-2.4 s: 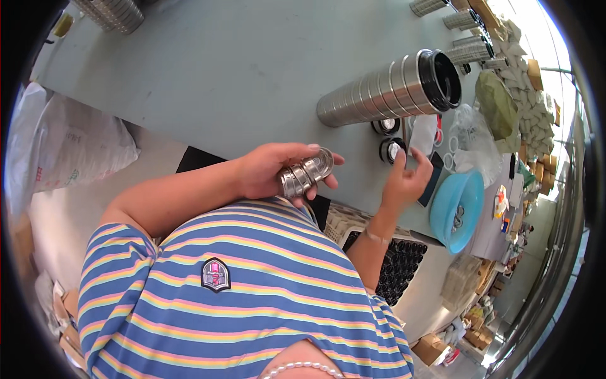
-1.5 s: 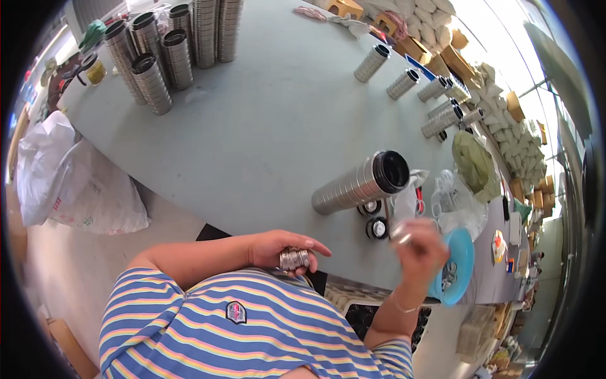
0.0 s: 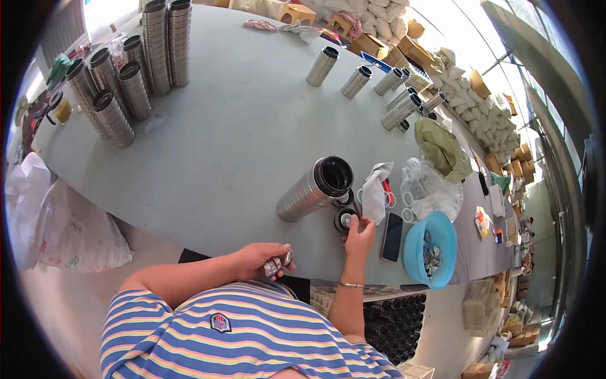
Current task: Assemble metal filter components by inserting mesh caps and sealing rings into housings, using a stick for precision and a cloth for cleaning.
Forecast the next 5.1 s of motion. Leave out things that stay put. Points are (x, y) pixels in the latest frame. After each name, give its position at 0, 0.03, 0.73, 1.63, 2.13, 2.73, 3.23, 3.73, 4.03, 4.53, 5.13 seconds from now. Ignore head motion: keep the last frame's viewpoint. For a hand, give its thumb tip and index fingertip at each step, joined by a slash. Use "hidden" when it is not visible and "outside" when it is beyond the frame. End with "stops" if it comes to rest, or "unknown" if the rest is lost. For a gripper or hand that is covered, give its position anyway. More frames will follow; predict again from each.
stack of metal mesh caps: (277, 262) (278, 262) (270, 265) (275, 255) (266, 254) (274, 257) (273, 265) (262, 264) (260, 261) (258, 260) (268, 259)
black and steel filter housing: (333, 176) (333, 176) (333, 176) (333, 176) (388, 176) (338, 233) stops
black and steel filter housing: hidden hidden hidden hidden (327, 179) (327, 179) (327, 179) (327, 179) (327, 179) (367, 256) (344, 251)
left hand: (285, 246)/(290, 257) (285, 245)/(290, 256) (280, 237)/(292, 249) (285, 233)/(293, 244) (276, 231)/(284, 242) (276, 244)/(290, 246) (276, 259)/(296, 247) (267, 257)/(290, 250) (268, 252)/(289, 249) stops
right hand: (354, 219)/(361, 223) (357, 218)/(366, 220) (357, 202)/(363, 197) (331, 195)/(339, 180) (397, 195)/(390, 174) (375, 226)/(371, 228) (290, 264)/(286, 255) (333, 191)/(336, 179) (317, 197)/(329, 189) (379, 244)/(374, 242) (331, 251)/(360, 233)

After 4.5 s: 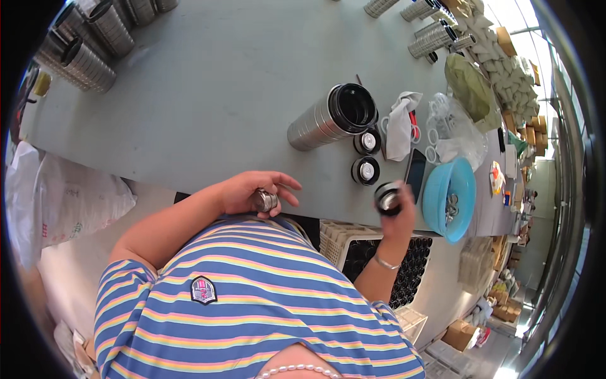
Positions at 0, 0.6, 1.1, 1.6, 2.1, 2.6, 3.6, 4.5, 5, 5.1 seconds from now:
stack of metal mesh caps: (264, 200) (276, 198) (285, 199) (282, 194) (282, 193) (284, 191) (340, 169) hidden hidden hidden
black and steel filter housing: (389, 199) (364, 190) (366, 138) stops
black and steel filter housing: (352, 107) (352, 107) (352, 107) (352, 107) (352, 107) (352, 107) (252, 78) (295, 74) stops
black and steel filter housing: hidden hidden hidden hidden hidden hidden (349, 108) (338, 96) (220, 92) (239, 83)
round metal mesh cap: hidden hidden hidden (400, 122) (352, 103) (354, 108) (250, 77) (275, 81) stops
left hand: (274, 191)/(298, 187) (276, 193)/(297, 189) (289, 195)/(301, 190) (293, 181)/(306, 189) (291, 175)/(307, 186) (285, 170)/(305, 183) (252, 39)/(257, 70) (335, 126)/(341, 68) (229, 110)/(223, 75) (251, 97)/(243, 63)
right hand: (404, 187)/(397, 183) (348, 187)/(382, 170) (290, 210)/(297, 182) (409, 119)/(412, 111) (342, 132)/(354, 114) (349, 171)/(367, 154) (344, 178)/(345, 173) (403, 146)/(405, 125) (447, 199)/(456, 200) (437, 199)/(449, 193)

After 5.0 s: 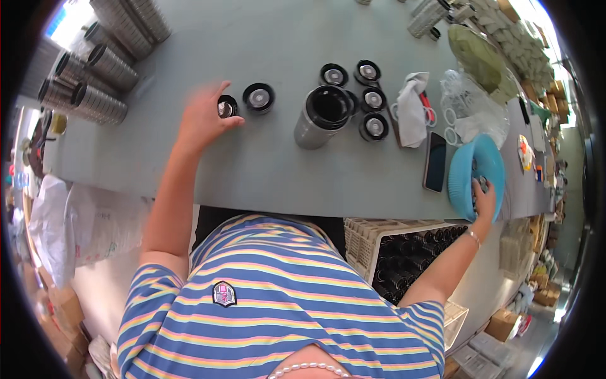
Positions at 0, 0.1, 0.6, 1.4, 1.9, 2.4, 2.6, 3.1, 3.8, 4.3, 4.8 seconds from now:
blue plastic basket: (475, 178) (475, 178) (482, 182) (483, 195) (496, 218) (258, 129) (154, 152) (152, 147) stops
handful of metal mesh caps: hidden hidden (449, 164) (454, 180) (478, 210) (322, 355) (268, 259) (268, 223) (302, 190) (306, 185) (300, 185)
black and steel filter housing: (224, 108) (240, 96) (251, 77) stops
round metal mesh cap: hidden hidden hidden hidden hidden hidden hidden hidden (342, 168) (335, 139) (328, 108)
left hand: (235, 123)/(224, 92) (254, 107)/(239, 78) (241, 77)/(232, 62) (411, 195)/(401, 196) (469, 212)/(462, 213) (204, 212)/(224, 203) (140, 208)/(153, 208) (243, 182)/(284, 199) (306, 184)/(326, 179) (301, 182)/(324, 175) (285, 185)/(321, 165)
right hand: (475, 181)/(485, 180) (465, 182)/(477, 174) (446, 177)/(450, 160) (447, 182)/(453, 175) (474, 213)/(483, 205) (320, 361)/(328, 363) (266, 263)/(260, 255) (260, 223)/(255, 207) (338, 179)/(342, 168) (324, 132)/(332, 115) (322, 168)/(326, 148)

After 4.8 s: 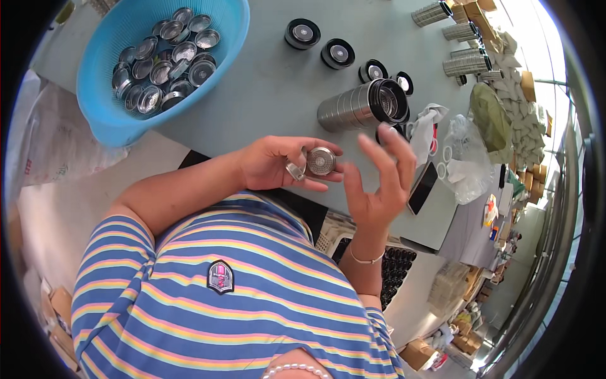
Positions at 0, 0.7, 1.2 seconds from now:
handful of metal mesh caps: (313, 163) (310, 159) (305, 177)
black and steel filter housing: (388, 101) (372, 155) (367, 148)
round metal mesh cap: (386, 101) (373, 157) (368, 148)
left hand: (302, 158)/(339, 151) (297, 157)/(333, 152) (299, 174)/(331, 159)
right hand: (353, 155)/(368, 138) (394, 152)/(387, 156) (318, 177)/(325, 166)

